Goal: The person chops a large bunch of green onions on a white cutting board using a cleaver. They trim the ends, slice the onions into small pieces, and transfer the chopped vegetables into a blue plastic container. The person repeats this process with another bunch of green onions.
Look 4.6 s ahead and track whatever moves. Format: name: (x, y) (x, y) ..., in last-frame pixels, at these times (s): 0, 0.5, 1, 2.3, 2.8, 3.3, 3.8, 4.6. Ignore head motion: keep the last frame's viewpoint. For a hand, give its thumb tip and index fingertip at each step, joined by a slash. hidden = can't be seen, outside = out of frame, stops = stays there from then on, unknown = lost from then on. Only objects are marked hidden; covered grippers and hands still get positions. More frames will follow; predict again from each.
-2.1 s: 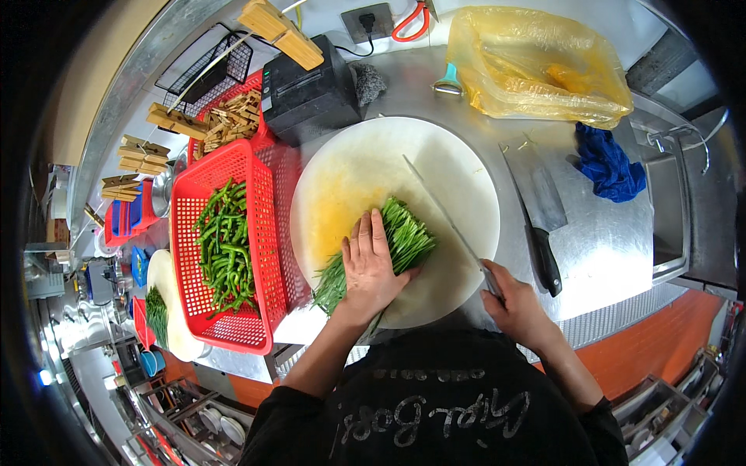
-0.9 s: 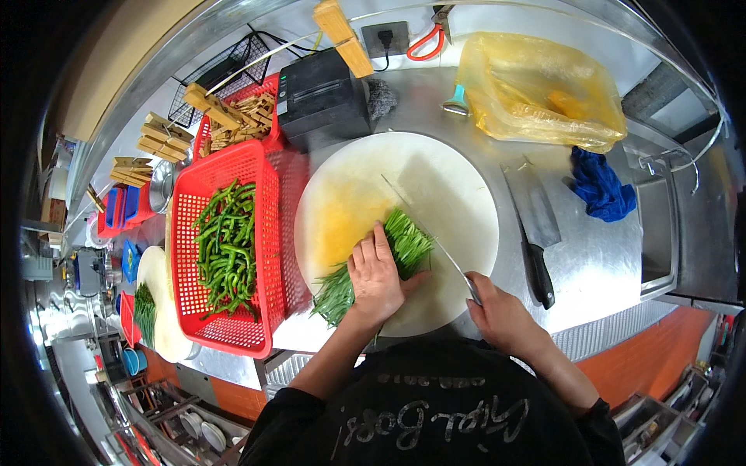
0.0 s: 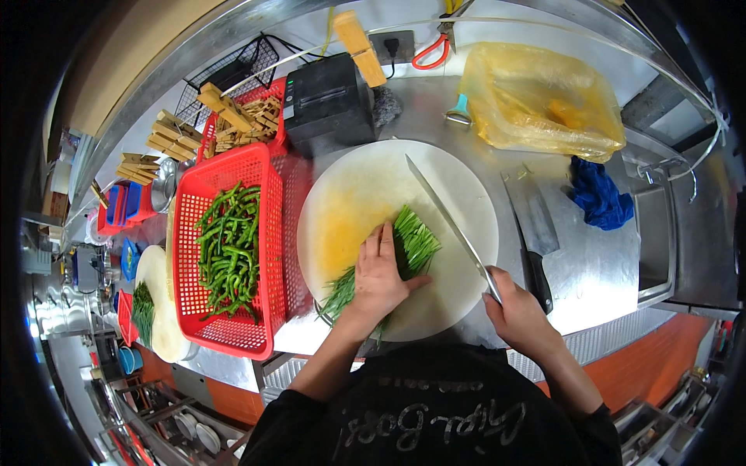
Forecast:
steel cleaver: (448, 217) (419, 256) (420, 255) (398, 242) (402, 277) (405, 277) (400, 254) (392, 293)
left hand: (420, 274)/(382, 223) (414, 263)/(403, 248) (411, 262)/(402, 248) (407, 267)/(399, 249) (399, 287)/(386, 272) (396, 282)/(388, 270) (391, 278)/(381, 268) (390, 297)/(378, 273)
right hand: (485, 302)/(488, 276) (475, 332)/(478, 303) (473, 335)/(478, 308) (444, 306)/(451, 290) (460, 344)/(468, 327) (460, 344)/(466, 327) (445, 311)/(451, 296) (449, 355)/(455, 340)

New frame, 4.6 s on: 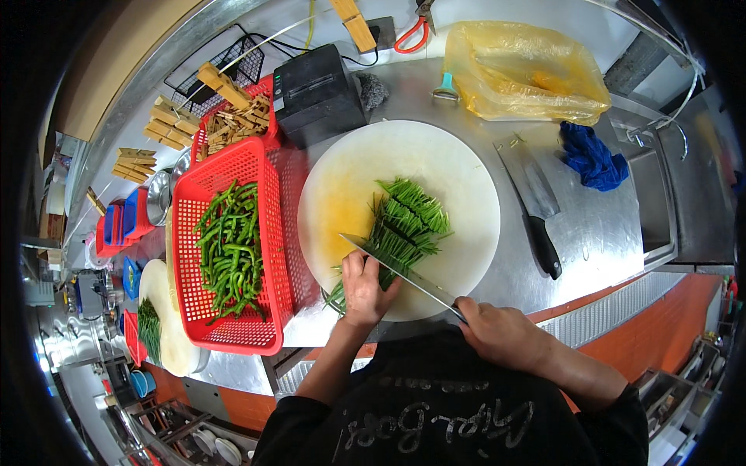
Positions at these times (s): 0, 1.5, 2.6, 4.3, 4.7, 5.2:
steel cleaver: (399, 269) (372, 251) (382, 281) (366, 285) (383, 240) (455, 217)
green onion trimmings: hidden hidden hidden hidden (350, 270) (218, 317)
left hand: (396, 278)/(382, 254) (393, 280)/(384, 261) (383, 285)/(373, 278) (361, 298)/(357, 289) (353, 286)/(350, 274) (188, 308)/(190, 292)
right hand: (464, 326)/(468, 310) (435, 303)/(440, 288) (446, 341)/(451, 324) (413, 326)/(420, 311) (439, 317)/(443, 298) (493, 296)/(495, 288)

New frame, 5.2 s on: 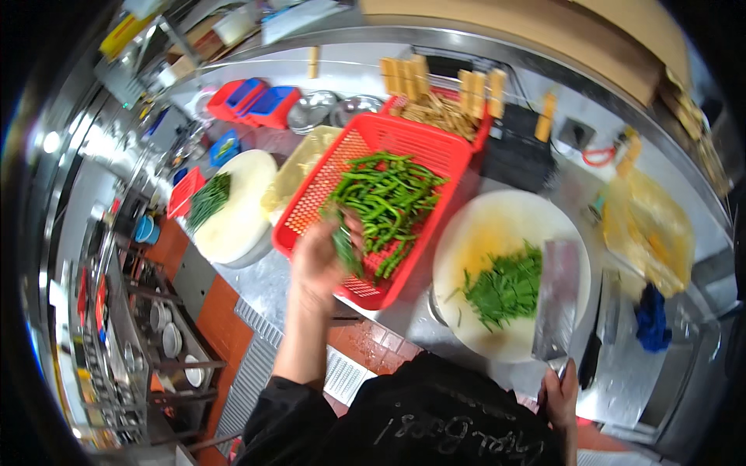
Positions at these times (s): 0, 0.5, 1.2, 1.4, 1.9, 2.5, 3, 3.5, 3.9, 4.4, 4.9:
steel cleaver: (557, 301) (579, 313) (571, 273) (571, 266) stops
green onion trimmings: (346, 247) hidden hidden hidden (296, 199) stops
blue plastic basket: (272, 100) (272, 100) (272, 100) (272, 100) (272, 100) (272, 100) (272, 100) (269, 110) (268, 107) (259, 95) (238, 105)
left hand: (328, 219)/(339, 208) (271, 189)/(261, 183) (359, 234)/(358, 229) (297, 212)/(297, 210) (269, 163)/(271, 166) (310, 138)/(312, 127) (293, 125)/(291, 119) (269, 131)/(266, 117) (260, 113)/(258, 111) (264, 114)/(255, 113) (229, 122)/(235, 127)
right hand: (549, 371)/(551, 367) (562, 382)/(564, 379) (570, 332)/(584, 313) (566, 323)/(582, 302) (537, 328)/(553, 312) (511, 378)/(531, 360) (511, 408)/(534, 397) (503, 432)/(522, 424) (491, 410)/(507, 405) (519, 407)/(530, 399) (588, 319)/(590, 311)

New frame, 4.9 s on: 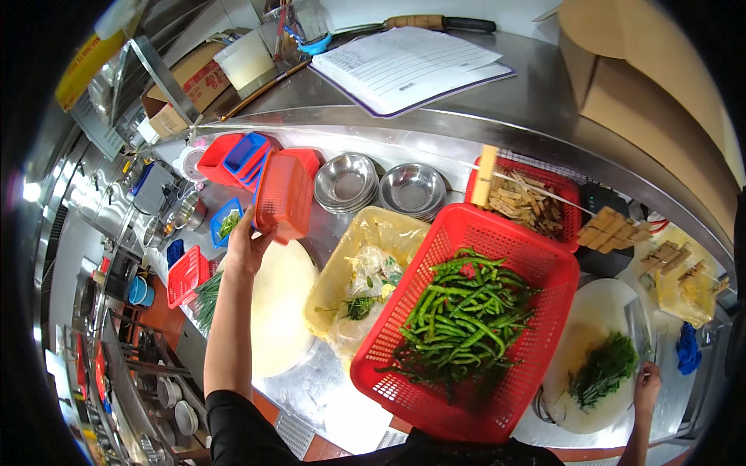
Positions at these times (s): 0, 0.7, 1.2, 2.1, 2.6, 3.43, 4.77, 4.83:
steel cleaver: (638, 330) (634, 338) (635, 335) (649, 395) (648, 383) (655, 402) (658, 392) (658, 389)
bunch of green onions: (604, 368) (604, 368) (604, 368) (599, 370) (610, 365) (645, 305) stops
blue plastic basket: (261, 186) (264, 268) (526, 339) (648, 302) stops
orange plastic container: (286, 198) (282, 280) (309, 291) stops
left hand: (248, 209)/(257, 216) (256, 284)/(249, 284) (425, 422)/(412, 422) (605, 379)/(613, 340) (626, 363)/(634, 346) (608, 347)/(610, 329) (631, 299)/(632, 296) (612, 307)/(613, 304)
right hand: (643, 374)/(644, 367) (626, 400)/(634, 388) (628, 388)/(637, 369) (651, 428)/(656, 422) (642, 416)/(649, 408) (660, 432)/(666, 422) (647, 436)/(654, 429) (649, 429)/(656, 423)

